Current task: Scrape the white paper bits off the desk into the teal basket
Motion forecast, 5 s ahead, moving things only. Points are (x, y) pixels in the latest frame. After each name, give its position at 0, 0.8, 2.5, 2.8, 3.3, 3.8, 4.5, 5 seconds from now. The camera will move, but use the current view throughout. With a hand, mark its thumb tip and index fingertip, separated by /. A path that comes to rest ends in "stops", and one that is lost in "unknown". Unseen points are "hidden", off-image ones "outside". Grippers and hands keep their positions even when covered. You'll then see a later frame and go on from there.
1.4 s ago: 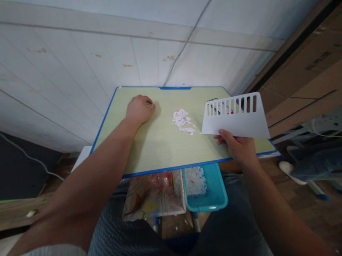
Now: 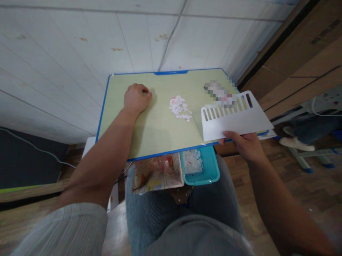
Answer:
white slotted plastic scraper: (234, 119) (226, 102) (210, 84) (219, 98) (223, 102) (227, 113) (219, 118) (217, 119)
left hand: (148, 93)/(148, 93) (147, 103)/(148, 103) (142, 103)/(144, 105) stops
right hand: (218, 131)/(224, 142) (209, 116)/(211, 117) (198, 96)/(199, 101) (204, 111)/(206, 113) (208, 114)/(210, 117) (212, 125)/(214, 130) (207, 132)/(212, 138) (205, 133)/(212, 140)

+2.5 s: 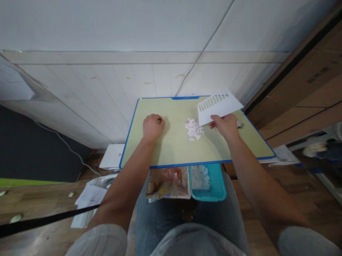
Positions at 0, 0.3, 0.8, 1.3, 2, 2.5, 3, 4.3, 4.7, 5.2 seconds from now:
white slotted plastic scraper: (218, 109) (226, 122) (230, 124) (233, 135) (226, 139) (223, 139) (232, 135) (228, 132) (235, 133) (236, 130)
right hand: (207, 118)/(209, 121) (212, 131)/(215, 133) (217, 134)/(219, 137) (220, 144)/(222, 148) (214, 150)/(219, 155) (212, 150)/(220, 157) (220, 145)/(222, 149) (219, 142)/(220, 147) (224, 143)/(226, 149) (224, 140)/(225, 144)

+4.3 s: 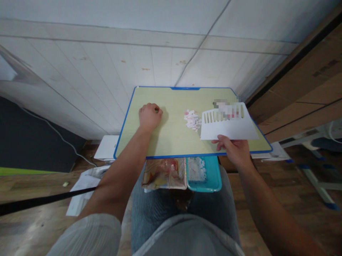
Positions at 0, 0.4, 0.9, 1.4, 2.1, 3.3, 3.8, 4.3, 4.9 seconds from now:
white slotted plastic scraper: (228, 124) (235, 125) (236, 123) (245, 131) (238, 136) (238, 132) (233, 132) (207, 133) (203, 134)
right hand: (218, 135)/(219, 140) (223, 136)/(224, 142) (222, 132)/(223, 137) (232, 140)/(235, 144) (227, 146)/(230, 150) (223, 142)/(225, 149) (221, 142)/(222, 153) (197, 145)/(199, 155) (194, 146)/(195, 154)

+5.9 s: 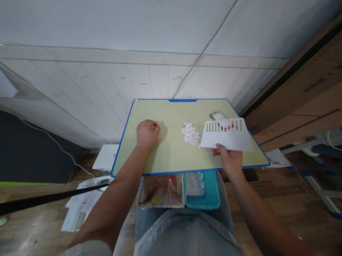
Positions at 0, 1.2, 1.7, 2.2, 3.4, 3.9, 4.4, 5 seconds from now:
white slotted plastic scraper: (226, 135) (222, 135) (219, 130) (208, 125) (203, 124) (215, 130) (222, 134) (200, 130)
pile of white paper bits: (190, 134) (190, 134) (189, 133) (186, 135) (182, 135) stops
left hand: (156, 126)/(158, 127) (167, 128)/(169, 128) (162, 126)/(165, 126) (160, 125)/(161, 121) (157, 124)/(157, 117) (158, 124)/(158, 117) (158, 123)/(158, 118) (158, 124)/(159, 120)
right hand: (215, 143)/(215, 152) (212, 143)/(210, 151) (212, 139)/(212, 145) (202, 130)/(203, 131) (196, 132)/(195, 135) (205, 141)/(203, 148) (210, 144)/(207, 152) (192, 140)/(192, 146)

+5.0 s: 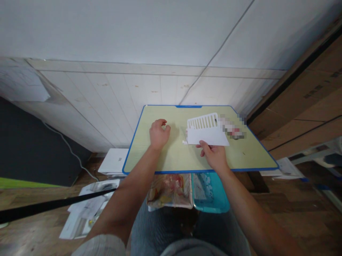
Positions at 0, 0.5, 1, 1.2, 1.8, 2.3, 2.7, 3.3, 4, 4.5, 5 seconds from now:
white slotted plastic scraper: (207, 131) (212, 135) (217, 143) (215, 144) (210, 147) (217, 136) (182, 124) (186, 133) (201, 147) (201, 148) (216, 135)
left hand: (166, 126)/(167, 123) (166, 126)/(167, 124) (167, 127)/(169, 125) (166, 126)/(168, 124) (168, 123)/(169, 119) (170, 124)/(172, 120) (151, 115)/(151, 111) (151, 120)/(149, 114) (153, 120)/(152, 114) (154, 120)/(154, 116) (154, 120)/(155, 116)
right hand: (199, 140)/(199, 146) (203, 144)/(204, 151) (206, 153)/(208, 164) (205, 153)/(207, 162) (199, 159)/(203, 170) (205, 146)/(210, 154) (176, 137)/(178, 143) (179, 145)/(182, 151) (193, 158)/(200, 171) (193, 160)/(200, 173) (205, 144)/(207, 151)

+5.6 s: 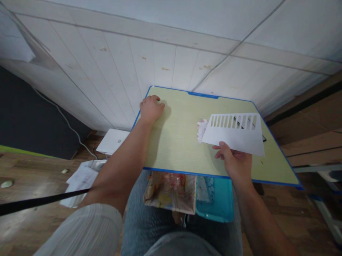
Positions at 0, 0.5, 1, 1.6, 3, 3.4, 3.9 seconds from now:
white slotted plastic scraper: (235, 133) (250, 129) (215, 111) (207, 128) (226, 137) (233, 146) (225, 154)
pile of white paper bits: (202, 131) (202, 131) (204, 133) (199, 148) (201, 137) stops
right hand: (217, 142)/(216, 147) (232, 138)/(231, 145) (213, 119)/(220, 117) (215, 138)/(223, 134) (210, 146)/(211, 152) (214, 155)/(218, 168) (208, 165)/(211, 181)

